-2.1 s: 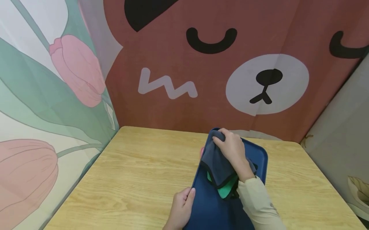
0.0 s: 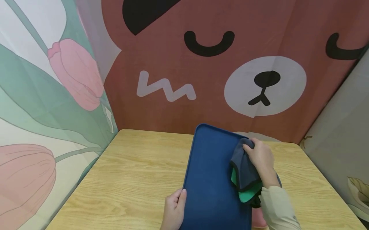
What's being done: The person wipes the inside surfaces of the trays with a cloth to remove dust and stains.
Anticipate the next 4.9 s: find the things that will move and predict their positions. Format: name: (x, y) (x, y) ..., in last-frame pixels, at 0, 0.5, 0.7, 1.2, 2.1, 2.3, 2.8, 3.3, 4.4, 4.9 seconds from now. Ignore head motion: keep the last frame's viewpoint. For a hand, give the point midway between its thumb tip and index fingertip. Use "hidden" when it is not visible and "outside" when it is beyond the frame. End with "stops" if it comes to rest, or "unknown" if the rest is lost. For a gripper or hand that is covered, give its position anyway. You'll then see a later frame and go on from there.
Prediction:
dark blue tray: (218, 183) (217, 181) (217, 182) (217, 182) (221, 183) (223, 183) (224, 184) (222, 183) (214, 178) (212, 176)
gray and green cloth: (248, 171) (248, 173) (244, 174) (235, 173) (215, 176) (212, 178) (213, 178) (217, 180) (236, 181) (244, 183)
right hand: (249, 143) (250, 145) (246, 146) (235, 145) (211, 145) (206, 147) (206, 147) (211, 149) (232, 152) (241, 154)

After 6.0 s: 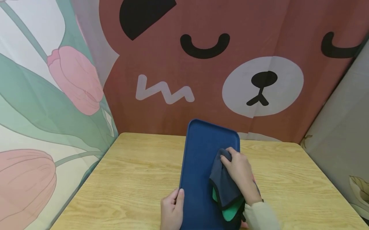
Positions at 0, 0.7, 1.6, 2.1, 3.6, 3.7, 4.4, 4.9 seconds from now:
dark blue tray: (211, 178) (211, 179) (213, 179) (214, 180) (205, 174) stops
gray and green cloth: (228, 185) (215, 187) (204, 192) (206, 193) (229, 191) (231, 191) (237, 191) (233, 194)
left hand: (186, 192) (187, 191) (187, 192) (187, 195) (180, 190) stops
right hand: (225, 154) (209, 156) (193, 161) (196, 161) (222, 162) (223, 162) (231, 162) (227, 164)

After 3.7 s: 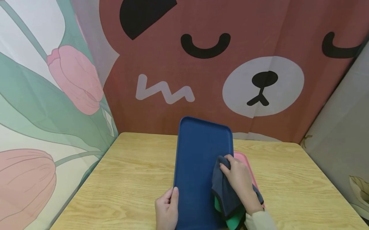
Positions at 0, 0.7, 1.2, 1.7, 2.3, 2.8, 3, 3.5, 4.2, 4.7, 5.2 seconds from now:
gray and green cloth: (231, 192) (237, 191) (234, 194) (222, 195) (209, 199) (200, 203) (200, 204) (201, 204) (216, 203) (224, 201) (232, 200)
right hand: (224, 162) (231, 162) (228, 164) (216, 167) (199, 169) (186, 177) (185, 177) (188, 177) (205, 174) (215, 173) (224, 172)

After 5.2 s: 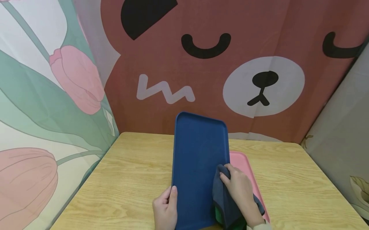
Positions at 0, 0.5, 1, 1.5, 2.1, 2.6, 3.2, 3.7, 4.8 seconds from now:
dark blue tray: (202, 167) (202, 167) (201, 166) (201, 166) (199, 166) (199, 166) (199, 167) (197, 166) (194, 165)
gray and green cloth: (231, 199) (234, 199) (229, 201) (217, 203) (199, 209) (194, 213) (195, 215) (198, 214) (226, 211)
left hand: (179, 188) (179, 188) (179, 185) (179, 185) (177, 190) (176, 186) (172, 195) (169, 194) (171, 190)
right hand: (224, 171) (227, 171) (223, 171) (209, 175) (188, 185) (178, 196) (175, 204) (183, 203) (215, 193)

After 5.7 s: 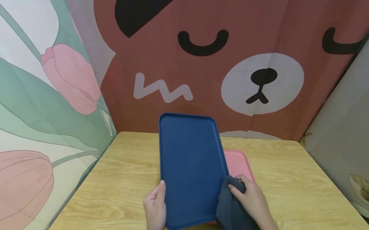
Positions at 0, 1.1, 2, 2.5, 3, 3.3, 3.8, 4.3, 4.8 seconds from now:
dark blue tray: (192, 167) (194, 174) (197, 178) (202, 181) (204, 180) (208, 180) (214, 180) (218, 180) (222, 180)
gray and green cloth: (235, 207) (254, 206) (254, 207) (252, 207) (250, 208) (251, 209) (250, 209) stops
left hand: (168, 187) (168, 182) (172, 180) (180, 182) (184, 183) (188, 184) (194, 184) (198, 184) (201, 184)
right hand: (233, 184) (258, 182) (258, 184) (254, 186) (252, 186) (253, 187) (251, 187) (250, 188) (249, 188)

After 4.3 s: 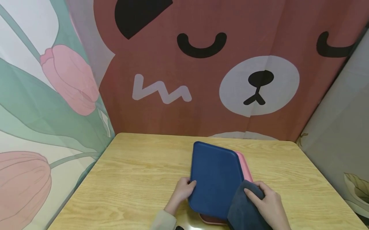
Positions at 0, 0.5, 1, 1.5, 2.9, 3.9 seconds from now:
dark blue tray: (217, 180) (221, 180) (223, 180) (225, 183) (228, 185) (228, 185)
gray and green cloth: (247, 208) (246, 208) (245, 208) (244, 209) (205, 208) (176, 206)
left hand: (197, 184) (200, 184) (202, 186) (202, 190) (175, 178) (163, 174)
right hand: (249, 187) (247, 188) (246, 189) (245, 190) (203, 188) (175, 185)

